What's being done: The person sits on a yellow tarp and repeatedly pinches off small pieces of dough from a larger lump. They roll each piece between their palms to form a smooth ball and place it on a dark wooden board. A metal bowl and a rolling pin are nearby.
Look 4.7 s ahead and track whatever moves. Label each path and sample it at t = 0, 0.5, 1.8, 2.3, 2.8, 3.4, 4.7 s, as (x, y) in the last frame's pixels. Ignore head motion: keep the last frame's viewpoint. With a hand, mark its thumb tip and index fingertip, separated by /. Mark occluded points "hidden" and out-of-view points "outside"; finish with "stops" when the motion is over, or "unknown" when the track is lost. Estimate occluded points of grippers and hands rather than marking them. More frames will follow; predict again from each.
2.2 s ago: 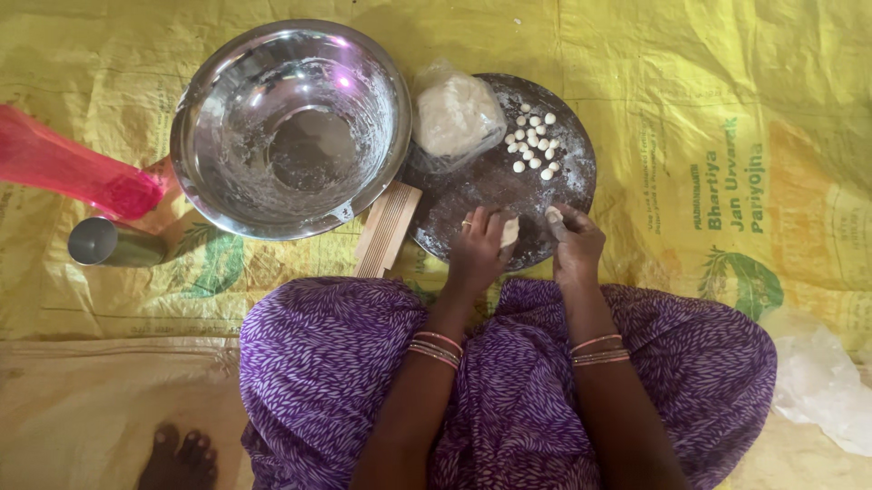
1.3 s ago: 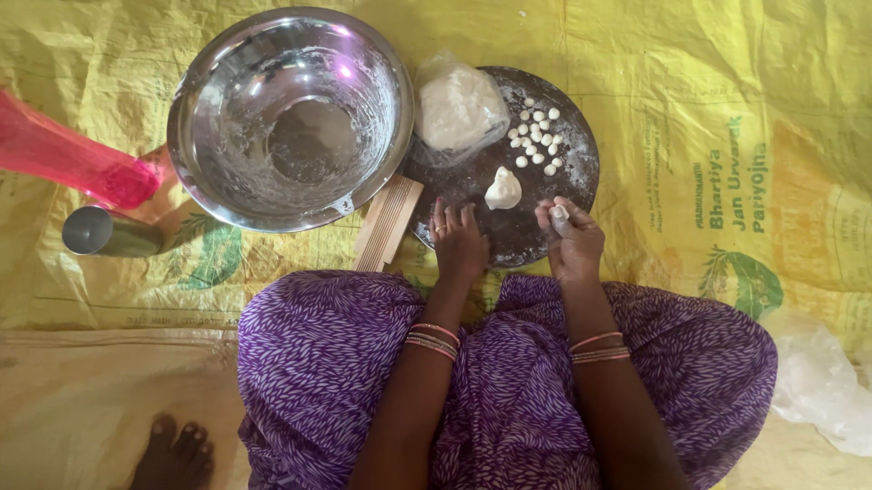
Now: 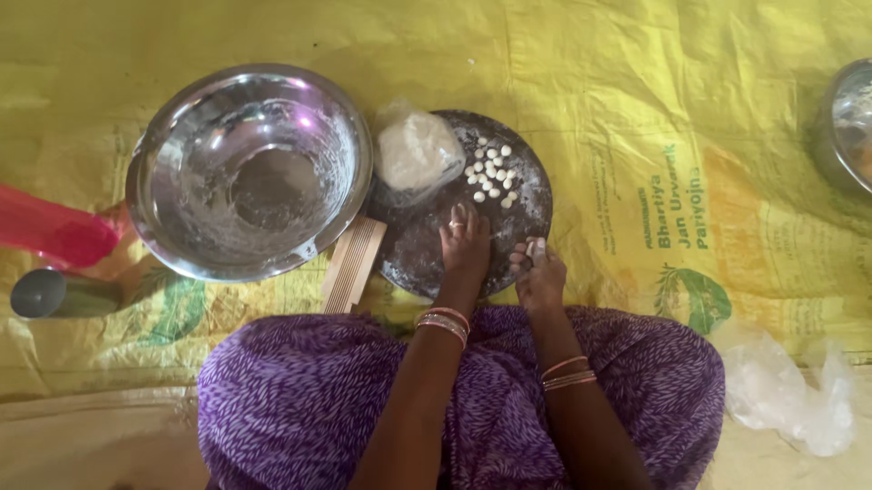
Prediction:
hand-sized dough lump: (461, 214) hidden (474, 242) (476, 244) (471, 253) (466, 258) (471, 270)
small dough ball: (531, 248) hidden hidden (469, 201) stops
left hand: (483, 237)/(480, 212) (456, 227)/(450, 212) (379, 225)/(421, 200) (477, 267)/(481, 253) (461, 266)/(462, 240) (464, 250)/(462, 237) (476, 267)/(473, 255)
right hand: (536, 241)/(527, 239) (478, 254)/(473, 232) (447, 267)/(436, 256) (525, 231)/(527, 223) (524, 225)/(526, 209) (485, 256)/(483, 241) (483, 254)/(475, 243)

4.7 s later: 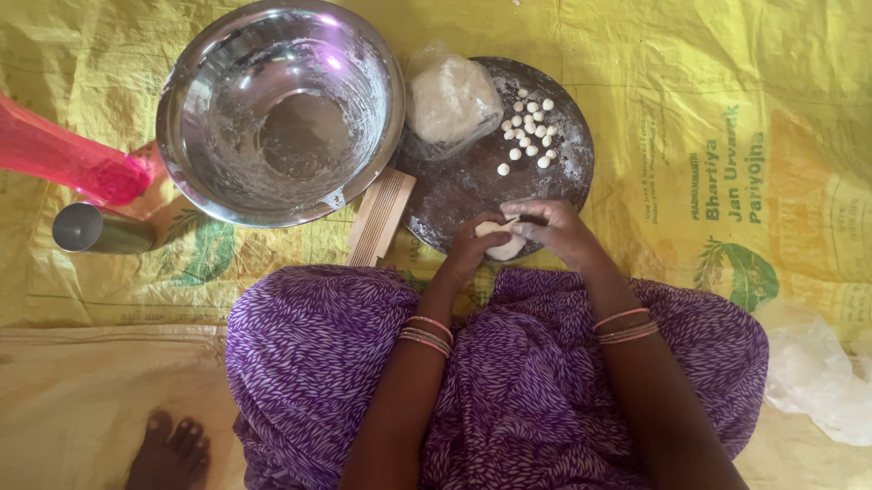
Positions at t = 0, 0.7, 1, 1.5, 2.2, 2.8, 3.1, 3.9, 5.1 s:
hand-sized dough lump: (501, 240) (476, 207) (478, 216) stops
small dough ball: hidden (547, 197) (540, 200) (513, 215) (507, 218) (515, 208) hidden hidden hidden
left hand: (509, 236)/(506, 224) (490, 212)/(473, 200) (487, 233)/(476, 204) (506, 220)/(502, 209) (506, 225)/(505, 218) (492, 210)/(488, 191) (456, 192)/(495, 188) (469, 210)/(517, 188) (450, 211)/(506, 181)
right hand: (518, 223)/(510, 212) (553, 191)/(558, 184) (549, 197)/(552, 185) (518, 220)/(520, 194) (505, 228)/(506, 212) (523, 204)/(518, 201) (496, 232)/(487, 218) (449, 288)/(440, 209) (430, 236)/(425, 228)

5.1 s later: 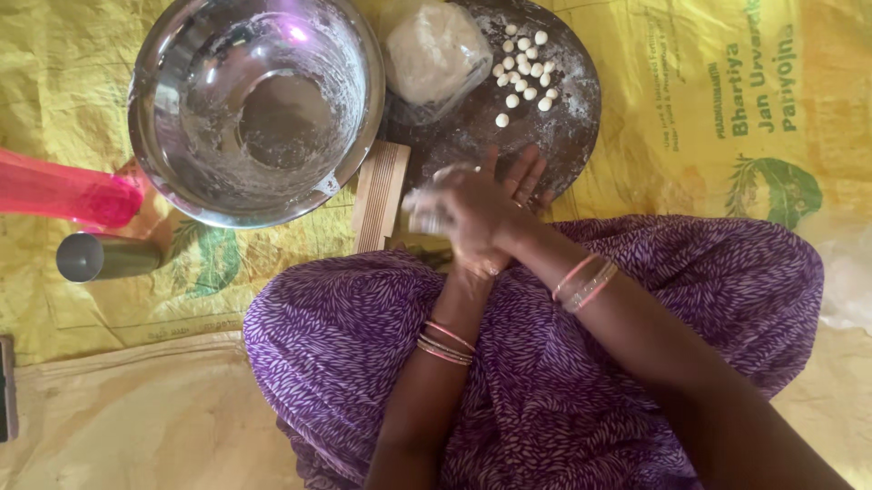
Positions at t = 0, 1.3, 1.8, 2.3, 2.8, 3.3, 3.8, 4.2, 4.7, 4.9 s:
hand-sized dough lump: (458, 188) (458, 188) (475, 192) (486, 198) (482, 198) (474, 201) (441, 179) (437, 148) stops
small dough ball: hidden hidden hidden hidden hidden hidden (509, 178) (502, 165) (482, 180) (484, 184)
left hand: (433, 186)/(488, 141) (384, 177)/(411, 147) (474, 204)/(468, 179) (475, 205)/(476, 181) (480, 207)/(473, 172) (488, 200)/(466, 178) (457, 189)/(427, 169) (471, 183)/(441, 159) (474, 179)/(473, 176) (478, 184)/(476, 176)
right hand: (415, 217)/(410, 206) (581, 97)/(576, 83) (511, 170)/(511, 156) (494, 187)/(499, 177) (493, 194)/(491, 185) (488, 208)/(487, 208) (515, 173)/(513, 165) (511, 170)/(510, 159) (498, 184)/(500, 170) (495, 186)/(494, 166)

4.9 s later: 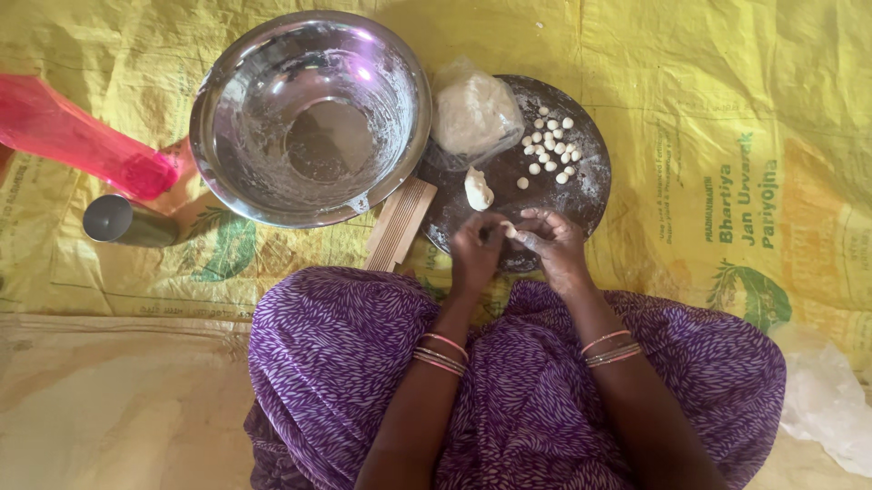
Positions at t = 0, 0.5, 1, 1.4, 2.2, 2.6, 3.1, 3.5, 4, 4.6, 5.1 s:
hand-sized dough lump: (478, 189) (478, 189) (478, 189) (478, 189) (478, 189) (478, 189) (478, 189) (480, 185) (482, 181) (484, 176) (489, 175)
small dough ball: (508, 229) (522, 225) (504, 229) (510, 227) (527, 218) (545, 214) (545, 224) (550, 218) (552, 206) (564, 205) (567, 210)
left hand: (503, 227)/(503, 220) (508, 233)/(506, 210) (499, 225)/(498, 217) (502, 232)/(507, 223) (516, 236)/(520, 228) (437, 218)/(418, 210) (502, 248)/(504, 228) (485, 191)/(484, 164) (514, 200)/(504, 151) (482, 213)/(496, 188) (479, 182)/(480, 167)
right hand: (518, 233)/(521, 215) (521, 225)/(517, 217) (513, 231)/(507, 223) (513, 230)/(513, 215) (539, 218)/(539, 209) (552, 206)/(542, 215) (544, 218)/(546, 212) (553, 211)/(550, 209) (553, 203)/(549, 200) (569, 206)/(564, 201) (574, 203)/(569, 200)

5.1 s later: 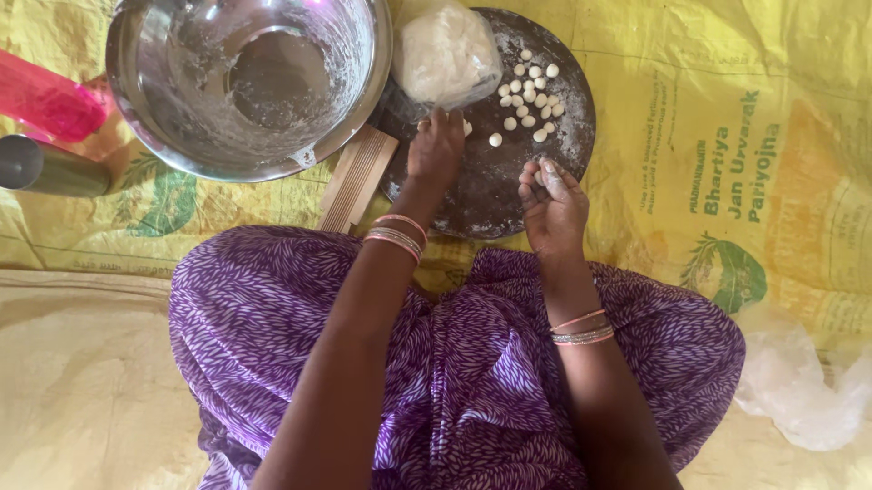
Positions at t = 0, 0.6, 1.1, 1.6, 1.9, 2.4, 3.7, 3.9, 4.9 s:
hand-sized dough lump: (461, 128) hidden hidden (407, 117) (411, 109) stops
small dough ball: (541, 173) (534, 169) (535, 163) (529, 178) (530, 182) hidden (401, 215) (435, 242) hidden
left hand: (451, 135)/(452, 117) (418, 113)/(413, 105) (421, 115)/(418, 106) (414, 159)/(410, 127) (388, 171)/(375, 152) (434, 153)/(499, 153) (335, 146)/(384, 113) (361, 143)/(401, 127) (356, 204)/(327, 194)
right hand: (549, 166)/(545, 161) (541, 164)/(537, 160) (542, 163)/(538, 159) (532, 173)/(532, 163) (528, 173)/(525, 171) (457, 212)/(449, 179) (436, 210)/(425, 189) (475, 201)/(461, 195) (421, 265)/(423, 251)

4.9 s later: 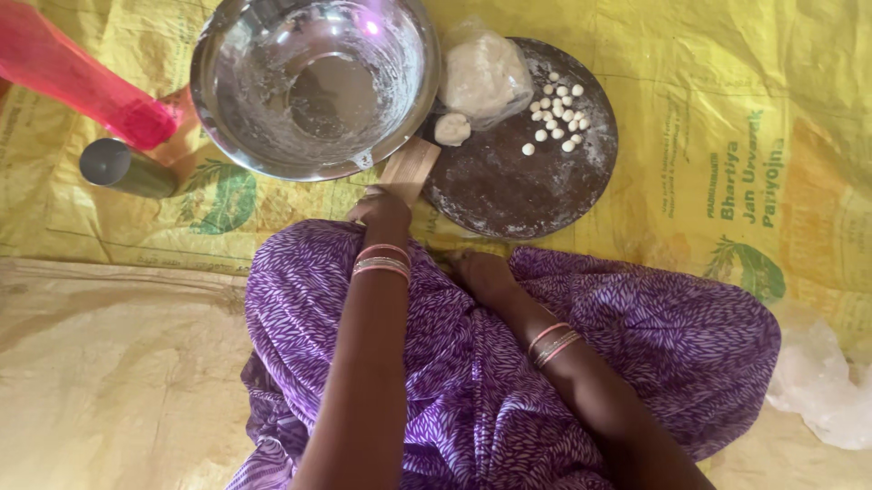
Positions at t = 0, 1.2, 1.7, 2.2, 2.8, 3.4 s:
small dough ball: hidden (530, 209) (567, 145) stops
ridged wooden paddle: (403, 177) (477, 188) (479, 179) (487, 182) (525, 153) (518, 157)
left hand: (397, 212)/(369, 203) (475, 239)/(437, 182) (480, 227)/(439, 177) (488, 230)/(450, 179) (519, 195)/(491, 144) (555, 236)/(550, 213)
right hand: (456, 271)/(457, 259) (522, 209)/(522, 206) (546, 195)/(548, 186) (533, 203)/(537, 193) (536, 210)/(539, 200) (534, 203)/(535, 194)

